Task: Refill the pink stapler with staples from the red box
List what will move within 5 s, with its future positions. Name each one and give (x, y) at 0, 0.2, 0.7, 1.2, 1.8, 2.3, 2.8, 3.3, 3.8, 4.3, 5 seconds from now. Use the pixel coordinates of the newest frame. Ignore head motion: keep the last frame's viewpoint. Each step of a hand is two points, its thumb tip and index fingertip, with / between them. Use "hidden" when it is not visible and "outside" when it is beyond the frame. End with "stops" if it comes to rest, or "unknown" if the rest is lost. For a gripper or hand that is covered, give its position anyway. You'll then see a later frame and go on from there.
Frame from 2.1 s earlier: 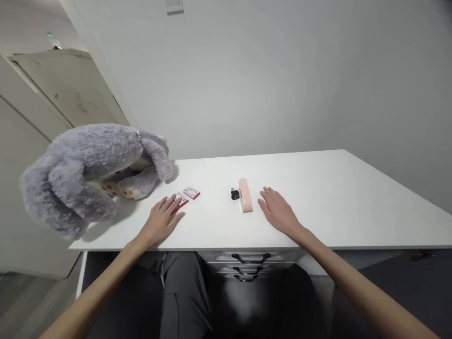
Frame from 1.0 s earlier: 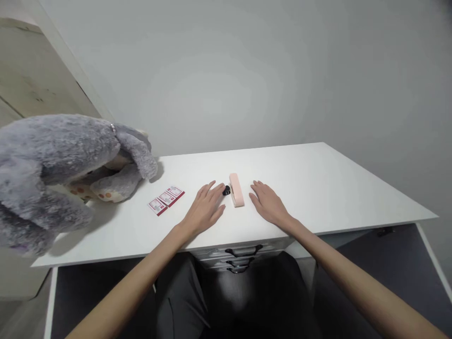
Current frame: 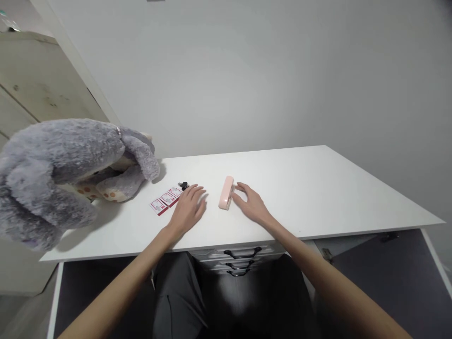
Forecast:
pink stapler: (227, 192) (222, 192) (223, 190) (228, 187) (231, 187) (230, 189) (226, 194) (210, 186) (186, 181) (190, 175) (190, 175)
red and white staple box: (159, 205) (159, 205) (159, 205) (159, 205) (159, 205) (159, 205) (159, 205) (159, 205) (159, 205) (159, 205) (203, 205)
left hand: (204, 202)/(208, 192) (213, 198)/(216, 189) (217, 193)/(216, 191) (230, 197)/(227, 193) (228, 195)/(231, 195) (228, 195)/(228, 196) (180, 194)/(179, 196) (135, 213)/(128, 218) (135, 223)/(138, 218) (185, 203)/(195, 202) (210, 217)/(195, 193)
right hand: (232, 194)/(237, 183) (217, 197)/(224, 182) (222, 195)/(222, 188) (229, 186)/(226, 181) (231, 184)/(225, 186) (231, 186)/(224, 188) (227, 192)/(223, 189) (210, 189)/(210, 180) (191, 186)/(192, 176) (195, 222)/(192, 217) (227, 215)/(222, 212)

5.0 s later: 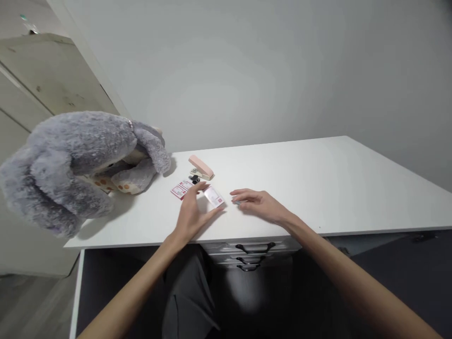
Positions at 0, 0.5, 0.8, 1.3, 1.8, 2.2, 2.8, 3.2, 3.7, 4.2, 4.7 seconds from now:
red and white staple box: (213, 197) (234, 184) (231, 182) (225, 179) (229, 179) (237, 182) (235, 179) (238, 180) (240, 187) (172, 198) (170, 200)
left hand: (221, 209)/(205, 184) (229, 183)/(228, 175) (224, 179)/(221, 175) (221, 175)/(217, 172) (224, 174)/(221, 176) (233, 179)/(232, 178) (232, 180)/(227, 180) (234, 182)/(229, 171) (251, 200)/(240, 178) (180, 205)/(168, 188) (188, 199)/(173, 183)
right hand: (239, 206)/(234, 204) (246, 189)/(238, 188) (247, 186)/(239, 186) (245, 188)/(238, 188) (247, 183)/(244, 182) (249, 182)/(247, 180) (250, 180)/(248, 176) (251, 180)/(247, 180) (241, 192)/(241, 184) (245, 188)/(243, 186) (244, 190)/(243, 187)

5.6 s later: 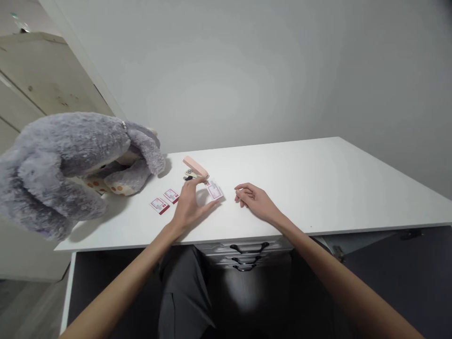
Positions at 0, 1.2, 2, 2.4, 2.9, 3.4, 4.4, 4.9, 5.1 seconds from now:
pink stapler: (195, 169) (189, 169) (227, 184) (232, 184) (235, 179) (251, 186) (260, 188) stops
red and white staple box: (160, 204) (160, 204) (160, 204) (160, 204) (160, 204) (160, 204) (160, 204) (223, 198) (231, 193)
red and white staple box: (215, 191) (181, 190) (184, 188) stops
left hand: (216, 200)/(206, 179) (189, 195)/(178, 182) (220, 188)/(219, 185) (230, 191)/(225, 194) (238, 193)/(235, 193) (238, 195)/(236, 190) (171, 205)/(158, 193) (228, 207)/(215, 184) (238, 206)/(227, 181)
right hand: (237, 192)/(235, 193) (199, 178)/(202, 173) (240, 190)/(238, 185) (237, 191)/(237, 187) (240, 185)/(238, 183) (256, 190)/(257, 188) (271, 195)/(272, 188) (239, 204)/(238, 195) (234, 196)/(234, 194)

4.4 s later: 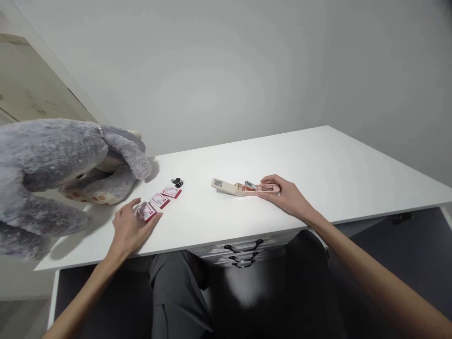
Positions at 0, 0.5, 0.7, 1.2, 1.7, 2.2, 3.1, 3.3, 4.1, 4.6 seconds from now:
red and white staple box: (145, 212) (209, 201) (218, 194) (210, 195) (214, 198) (224, 191) (222, 193) stops
left hand: (159, 212)/(143, 201) (216, 210)/(200, 187) (226, 207)/(213, 183) (210, 200)/(200, 187) (217, 208)/(210, 194) (209, 196)/(215, 196) (210, 196)/(215, 204) (211, 198)/(211, 206) (210, 198)/(215, 203) (211, 198)/(214, 199)
right hand: (261, 193)/(262, 185) (226, 206)/(225, 196) (221, 198)/(222, 195) (223, 195)/(226, 197) (222, 200)/(224, 198) (232, 192)/(234, 190) (231, 192)/(231, 190) (227, 196)/(228, 194) stops

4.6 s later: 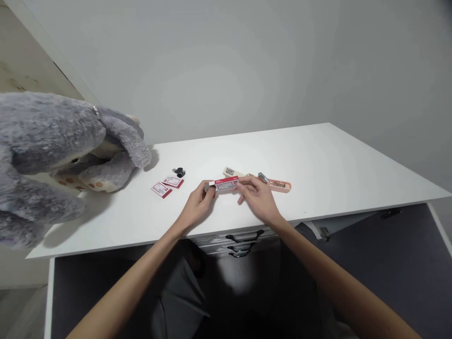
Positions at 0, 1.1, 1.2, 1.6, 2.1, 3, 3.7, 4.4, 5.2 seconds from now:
red and white staple box: (226, 184) (231, 180) (232, 180) (225, 186) (208, 190) (146, 202) stops
strip of staples: hidden (228, 197) (228, 197) (228, 197) hidden hidden hidden hidden (267, 172)
left hand: (215, 188)/(218, 189) (217, 188)/(216, 179) (214, 185)/(218, 180) (217, 187)/(219, 188) (201, 192)/(204, 197) (194, 199)/(196, 195) (229, 167)/(229, 170) stops
right hand: (235, 184)/(236, 185) (241, 179)/(241, 180) (242, 179)/(242, 180) (236, 184)/(238, 176) (230, 193)/(226, 183) (247, 181)/(241, 181) (287, 165)/(285, 163) (270, 170)/(269, 168) (265, 173)/(260, 173)

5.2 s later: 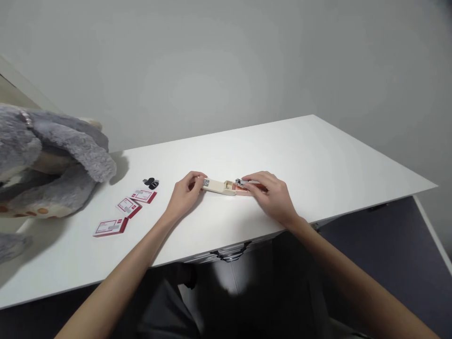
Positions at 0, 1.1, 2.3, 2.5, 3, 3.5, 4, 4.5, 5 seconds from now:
right hand: (247, 183)/(241, 183) (253, 188)/(251, 183) (243, 184)/(241, 181) (242, 187)/(239, 187) (240, 186)/(240, 186) (247, 179)/(248, 181) (246, 182)/(251, 178) (242, 185)/(242, 184) (241, 180)/(239, 184)

